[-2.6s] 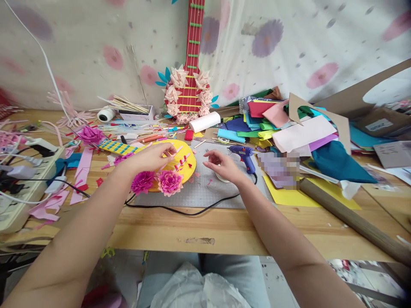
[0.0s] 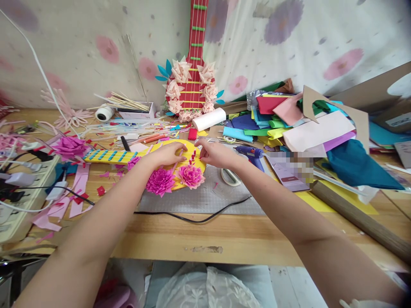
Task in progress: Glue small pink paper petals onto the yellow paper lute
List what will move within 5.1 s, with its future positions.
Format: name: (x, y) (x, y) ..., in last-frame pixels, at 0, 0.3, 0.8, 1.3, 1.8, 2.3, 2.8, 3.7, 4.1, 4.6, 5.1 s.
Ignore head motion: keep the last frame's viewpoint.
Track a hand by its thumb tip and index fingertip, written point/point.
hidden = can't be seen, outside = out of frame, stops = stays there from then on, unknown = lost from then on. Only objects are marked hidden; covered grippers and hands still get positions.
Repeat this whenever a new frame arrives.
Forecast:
yellow paper lute with pink flowers: (164, 166) (164, 164) (165, 162) (164, 163) (157, 155) (154, 152) stops
left hand: (186, 159)/(187, 151) (185, 157)/(186, 149) (184, 157)/(186, 147) (184, 158)/(184, 146) (177, 152)/(183, 134) (176, 140)/(180, 130) (210, 172)/(221, 164) (218, 178)/(220, 167) (202, 172)/(208, 159) (216, 173)/(221, 168) (208, 165)/(212, 153)
right hand: (204, 159)/(194, 148) (204, 157)/(198, 142) (217, 164)/(216, 164) (199, 151)/(195, 155) (193, 147)/(189, 150) (201, 155)/(200, 156) (216, 166)/(212, 166) (222, 164)/(218, 163) (229, 162)/(225, 162) (228, 166)/(230, 165) (220, 161)/(216, 157)

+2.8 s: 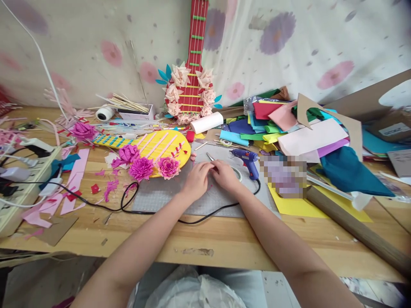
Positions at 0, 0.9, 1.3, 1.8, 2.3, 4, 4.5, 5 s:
small pink paper petal: hidden hidden hidden hidden (211, 165) (201, 165) stops
left hand: (205, 174)/(216, 167) (212, 180)/(216, 169) (197, 173)/(204, 161) (212, 176)/(217, 171) (203, 167)/(208, 156) (208, 162)/(203, 165) stops
right hand: (212, 169)/(207, 169) (218, 166)/(214, 166) (224, 165)/(221, 164) (223, 169)/(225, 168) (215, 164)/(212, 160) (229, 177)/(232, 177) (238, 162)/(243, 164) (239, 159)/(239, 166)

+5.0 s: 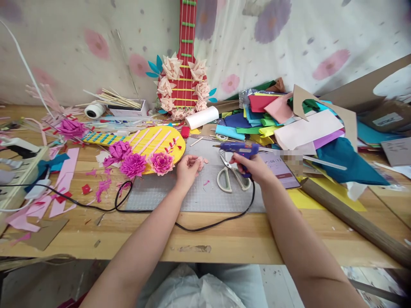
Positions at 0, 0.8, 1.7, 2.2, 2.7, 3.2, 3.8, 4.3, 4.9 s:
blue hot glue gun: (244, 151) (230, 162) (230, 161) (243, 154) (244, 150) stops
small pink paper petal: (197, 160) (200, 160) (200, 160) (200, 161) (199, 160) (200, 160) (209, 162) (203, 159) (199, 149)
left hand: (204, 158)/(199, 159) (201, 160)/(199, 160) (202, 161)/(200, 161) (202, 162)/(201, 162) (201, 160)/(200, 161) (204, 160)/(201, 160) (209, 165)/(213, 144) (201, 160)/(204, 135) (176, 136)/(175, 115)
right hand: (235, 153)/(235, 161) (221, 165)/(224, 170) (221, 165)/(222, 167) (231, 156)/(233, 163) (234, 152)/(240, 155) (238, 155)/(244, 155) (215, 164)/(219, 154) (206, 162)/(206, 153) (197, 149)/(204, 144)

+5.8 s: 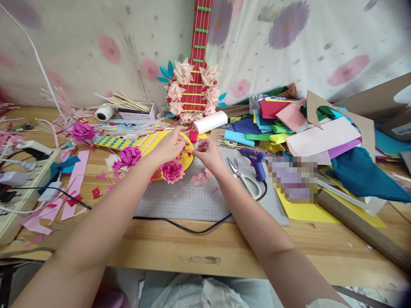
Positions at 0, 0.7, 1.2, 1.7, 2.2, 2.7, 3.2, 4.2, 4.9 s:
small pink paper petal: hidden hidden hidden hidden hidden hidden (214, 167) (217, 169) (204, 166)
left hand: (183, 142)/(188, 129) (189, 141)/(194, 137) (190, 142)/(194, 142) (190, 139)/(195, 134) (221, 167)/(227, 164) (201, 179)/(208, 164) (202, 178)/(208, 162) (210, 174)/(215, 161) (211, 167)/(205, 162)
right hand: (192, 152)/(199, 147) (193, 154)/(199, 147) (192, 157)/(199, 148) (196, 157)/(203, 149) (224, 168)/(228, 170) (218, 168)/(215, 165) (219, 168)/(217, 165) (219, 169)/(224, 164) (235, 174)/(237, 171)

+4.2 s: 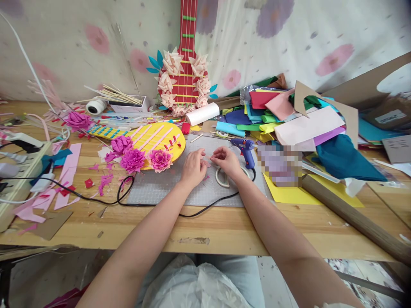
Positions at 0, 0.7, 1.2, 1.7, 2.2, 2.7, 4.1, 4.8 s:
blue hot glue gun: (245, 147) (245, 147) (246, 147) (235, 149) (225, 155) (225, 155) (250, 148) (249, 142)
white-handled scissors: (227, 173) (227, 173) (227, 173) (227, 173) (227, 173) (227, 173) (233, 169) (227, 147)
small pink paper petal: (208, 158) (196, 156) (196, 151) (195, 154) (197, 155) (197, 155) hidden hidden
left hand: (201, 164)/(206, 151) (202, 157)/(197, 152) (200, 151)/(196, 146) (200, 153)/(195, 151) (198, 154)/(193, 152) (198, 154)/(194, 152) (231, 166)/(225, 162) (222, 141)/(214, 139)
right hand: (210, 158)/(214, 154) (224, 161)/(226, 159) (239, 154)/(245, 156) (226, 154)/(228, 156) (217, 159)/(219, 159) (217, 160)/(219, 160) (238, 150)/(241, 149) (234, 144)/(237, 145)

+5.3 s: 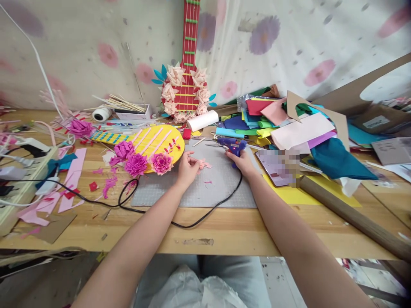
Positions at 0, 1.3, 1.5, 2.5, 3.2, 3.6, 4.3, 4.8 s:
yellow paper lute with pink flowers: (146, 145) (146, 145) (146, 145) (146, 145) (150, 145) hidden hidden (153, 154)
small pink paper petal: (195, 160) (197, 163) (195, 163) (199, 161) (189, 149) (189, 150) (195, 157) (194, 157)
left hand: (203, 160)/(195, 154) (197, 160)/(194, 154) (196, 159)/(192, 153) (200, 159)/(191, 159) (160, 131)/(160, 129) unknown
right hand: (226, 153)/(228, 152) (199, 160)/(203, 157) (195, 158)/(198, 159) (198, 157)/(206, 153) (186, 151)/(193, 143) (187, 150)/(194, 143) (195, 157)/(201, 148) (192, 159)/(191, 156)

